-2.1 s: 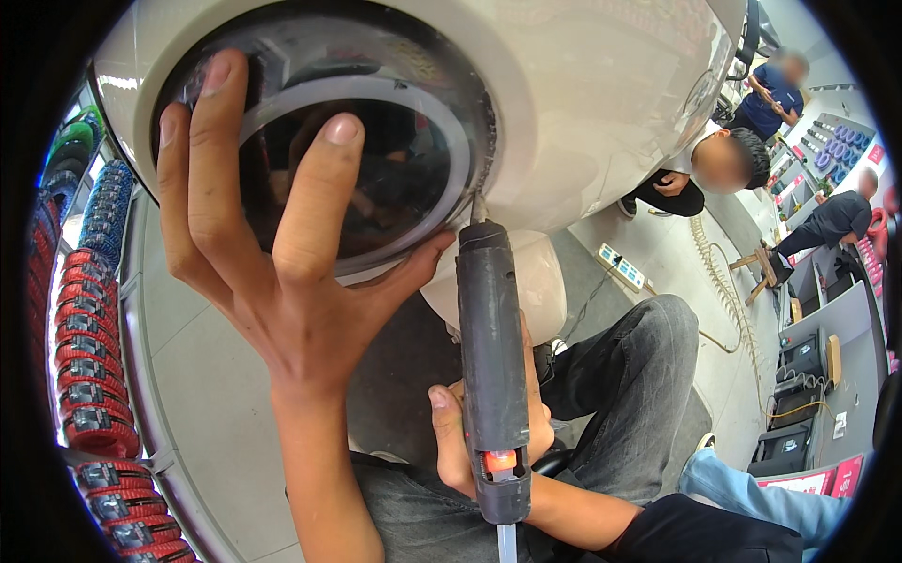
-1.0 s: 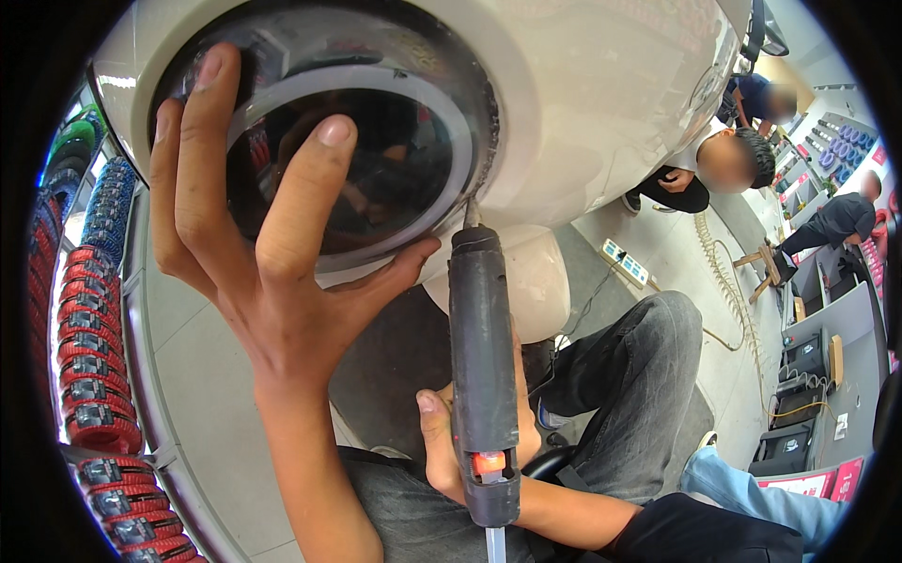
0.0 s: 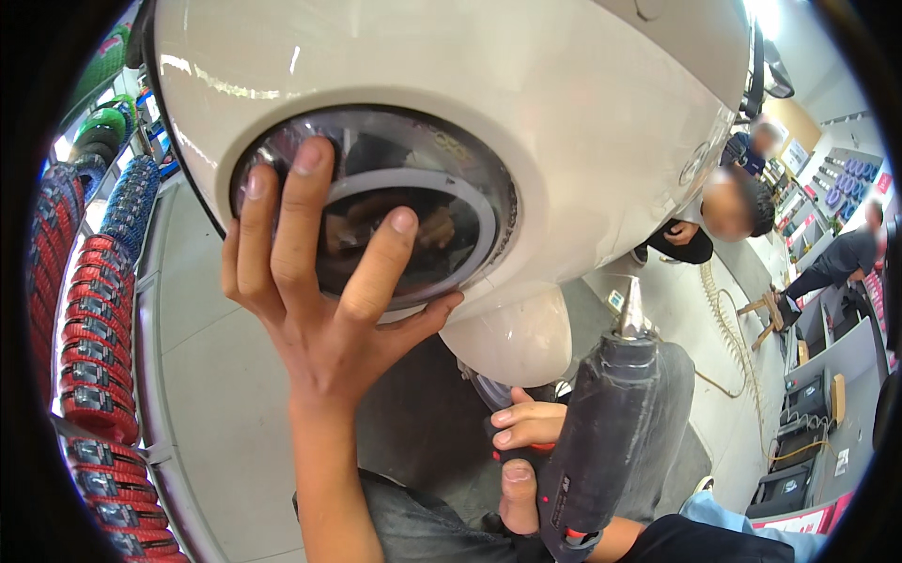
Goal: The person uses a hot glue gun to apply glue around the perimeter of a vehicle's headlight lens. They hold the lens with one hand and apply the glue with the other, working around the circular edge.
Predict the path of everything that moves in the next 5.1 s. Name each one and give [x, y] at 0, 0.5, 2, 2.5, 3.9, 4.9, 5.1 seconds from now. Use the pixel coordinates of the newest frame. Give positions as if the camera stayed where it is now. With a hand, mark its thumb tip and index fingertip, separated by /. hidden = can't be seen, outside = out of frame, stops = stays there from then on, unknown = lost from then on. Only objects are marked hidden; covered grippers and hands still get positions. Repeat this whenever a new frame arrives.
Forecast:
black hot glue gun: [598, 439] [637, 421] [819, 367] [785, 363] [622, 316] [659, 414] [658, 410]
left hand: [440, 280]/[406, 204] [456, 278]/[448, 189] [403, 303]/[414, 221] [429, 306]/[440, 232] [445, 257]/[448, 248] [429, 319]/[418, 239] [428, 317]/[429, 237]
right hand: [501, 453]/[525, 418] [549, 447]/[543, 419] [750, 432]/[737, 413] [704, 424]/[707, 356] [523, 392]/[550, 359] [601, 401]/[608, 386] [602, 397]/[631, 375]

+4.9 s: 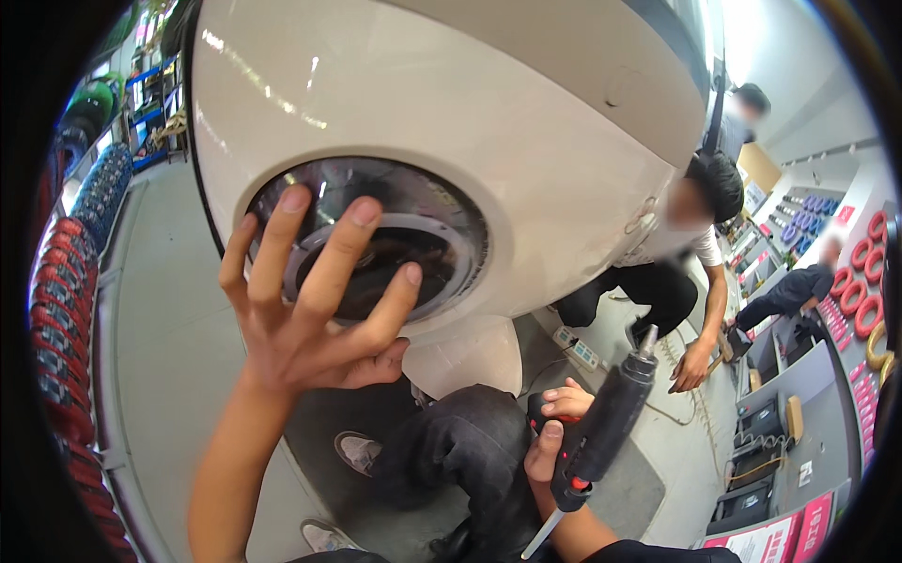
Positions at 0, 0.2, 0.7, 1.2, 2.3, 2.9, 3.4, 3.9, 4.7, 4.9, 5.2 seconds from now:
black hot glue gun: [603, 426] [602, 424] [596, 422] [593, 418] [594, 415] [595, 413] [594, 412] [596, 412] [594, 420] [596, 416] [599, 408]
left hand: [406, 336]/[402, 269] [406, 334]/[411, 268] [411, 318]/[422, 244] [423, 308]/[448, 230] [437, 311]/[460, 250] [433, 302]/[462, 250] [438, 307]/[463, 257] [442, 314]/[465, 276] [420, 330]/[435, 309] [443, 356]/[450, 323] [469, 374]/[449, 256]
right hand: [550, 416]/[556, 403] [550, 414]/[577, 394] [548, 416]/[623, 383] [545, 412]/[624, 378] [544, 411]/[615, 377] [546, 410]/[610, 376] [546, 410]/[607, 376] [547, 410]/[610, 375] [547, 410]/[615, 375] unknown

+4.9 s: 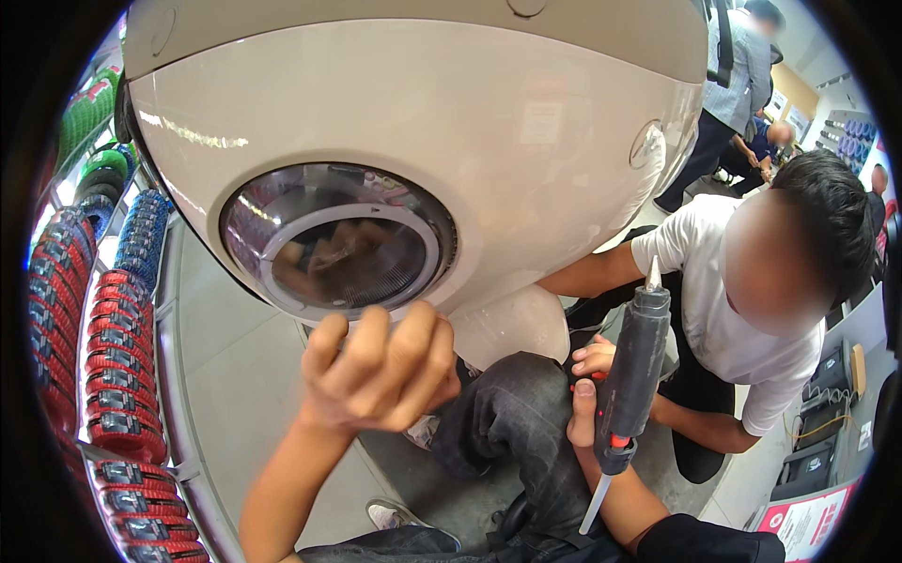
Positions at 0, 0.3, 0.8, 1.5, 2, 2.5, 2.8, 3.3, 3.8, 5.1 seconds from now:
black hot glue gun: [628, 385] [632, 376] [636, 372] [637, 372] [638, 372] [639, 374] [640, 376] [633, 382] [627, 393] [531, 271]
left hand: [435, 337]/[435, 302] [455, 356]/[427, 231] [452, 340]/[445, 255] [416, 339]/[425, 294] [447, 342]/[446, 267] [386, 329]/[376, 347] [391, 313]/[409, 295] [423, 279]/[424, 278] [455, 339]/[426, 372] [398, 252]/[395, 239]

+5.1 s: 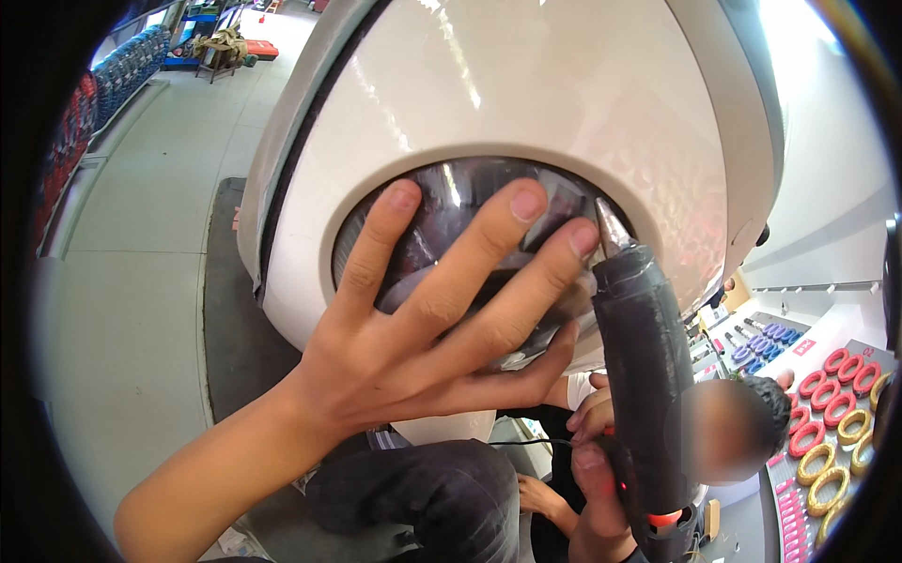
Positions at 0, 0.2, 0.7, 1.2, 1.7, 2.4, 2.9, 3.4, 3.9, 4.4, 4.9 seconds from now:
black hot glue gun: [648, 394] [646, 382] [663, 369] [673, 372] [669, 369] [660, 370] [607, 365] [531, 394] [428, 427] stops
left hand: [513, 322]/[559, 321] [504, 339]/[537, 353] [503, 354]/[488, 402] [497, 355]/[480, 399] [497, 358]/[482, 397] [485, 360]/[479, 389] [478, 359]/[470, 382] [387, 425]/[374, 413] [326, 319]/[311, 287] [341, 342]/[340, 256] [341, 352]/[345, 252]
right hand: [574, 453]/[582, 430] [573, 450]/[587, 419] [590, 433]/[612, 394] [625, 432]/[655, 382] [609, 417]/[649, 357] [615, 420]/[667, 348] [597, 404]/[655, 316] [488, 450]/[563, 334] [395, 469]/[492, 363] [380, 491]/[477, 382] [362, 485]/[423, 415]

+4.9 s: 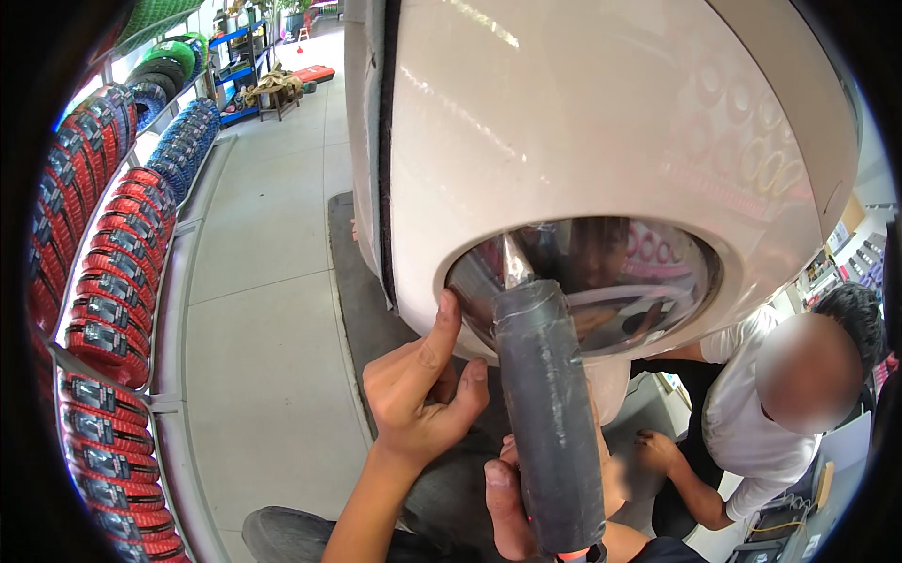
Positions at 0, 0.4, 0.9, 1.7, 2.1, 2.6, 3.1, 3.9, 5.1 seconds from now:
black hot glue gun: [548, 417] [545, 417] [538, 416] [519, 417] [518, 418] [509, 419] [505, 420] [511, 418] [488, 420]
right hand: [489, 470]/[538, 413] [478, 472]/[531, 414] [478, 458]/[530, 388] [465, 458]/[531, 390] [461, 460]/[530, 387] [451, 458]/[518, 390] [450, 455]/[521, 385] [453, 462]/[520, 387] [444, 454]/[517, 380]

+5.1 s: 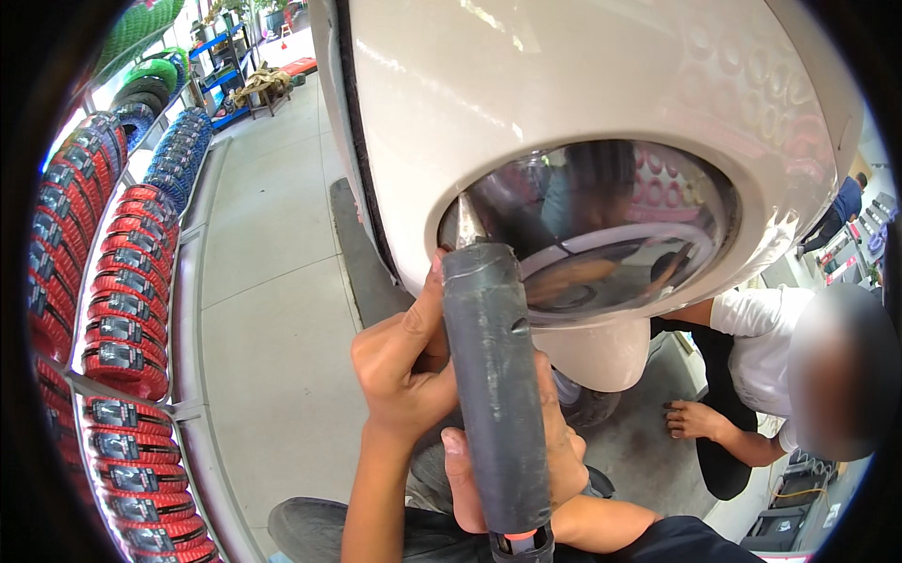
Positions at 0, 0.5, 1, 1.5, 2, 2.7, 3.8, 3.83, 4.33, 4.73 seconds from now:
black hot glue gun: [498, 391] [494, 391] [490, 393] [481, 400] [481, 401] [494, 401] stops
left hand: [464, 326]/[441, 254] [465, 321]/[441, 252] [467, 320]/[445, 252] [467, 325]/[448, 267] [465, 328]/[448, 271] [453, 329]/[446, 268] [433, 332]/[433, 294] [424, 333]/[426, 298] [369, 339]/[391, 331] [361, 349]/[382, 338]
right hand: [454, 432]/[525, 344] [458, 426]/[517, 346] [459, 425]/[516, 350] [457, 435]/[525, 348] [453, 435]/[501, 357] [458, 432]/[512, 352] [463, 433]/[512, 354] [462, 433]/[512, 353] [455, 440]/[494, 367] [464, 445]/[490, 383]

